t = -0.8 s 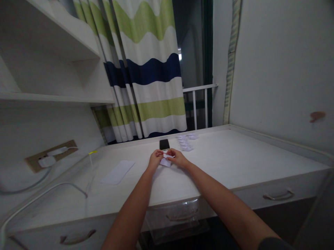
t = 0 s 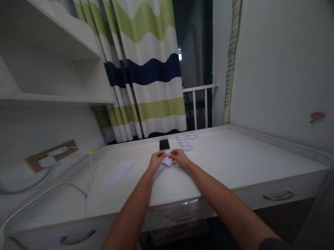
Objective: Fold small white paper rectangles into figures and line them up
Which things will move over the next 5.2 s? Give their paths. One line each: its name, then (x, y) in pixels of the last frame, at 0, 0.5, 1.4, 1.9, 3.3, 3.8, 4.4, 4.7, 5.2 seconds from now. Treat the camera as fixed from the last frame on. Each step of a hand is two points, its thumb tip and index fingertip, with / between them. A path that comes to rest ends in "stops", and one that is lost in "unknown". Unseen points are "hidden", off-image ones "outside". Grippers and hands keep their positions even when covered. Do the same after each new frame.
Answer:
folded white paper: (167, 160) (167, 155) (166, 152) (166, 151) (167, 150) (166, 150) (165, 151) stops
left hand: (168, 154)/(167, 154) (168, 154)/(167, 152) (165, 152)/(165, 151) (165, 153)/(163, 148) (165, 152)/(163, 150) (164, 152)/(162, 148) (167, 154)/(163, 148) (167, 154)/(164, 148) (168, 155)/(167, 154)
right hand: (167, 156)/(168, 157) (168, 154)/(169, 154) (169, 151)/(170, 152) (171, 152)/(170, 148) (169, 153)/(170, 151) (170, 150)/(170, 150) (170, 151)/(171, 153) (170, 151)/(171, 153) (167, 156)/(167, 156)

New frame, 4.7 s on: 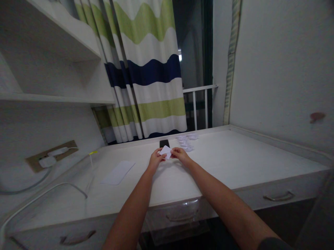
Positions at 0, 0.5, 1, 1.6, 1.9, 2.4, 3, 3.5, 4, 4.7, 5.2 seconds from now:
left hand: (167, 155)/(164, 149) (168, 155)/(168, 155) (166, 154)/(164, 151) (167, 156)/(167, 153) (166, 156)/(166, 152) (167, 156)/(167, 153) (167, 156)/(167, 152) (167, 157)/(168, 155) (170, 158)/(167, 154) (168, 156)/(167, 155) (170, 157)/(169, 156)

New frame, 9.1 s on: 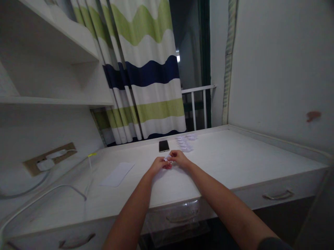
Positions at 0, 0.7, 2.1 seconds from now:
left hand: (172, 163)/(170, 163) (170, 157)/(170, 161) (165, 154)/(164, 154)

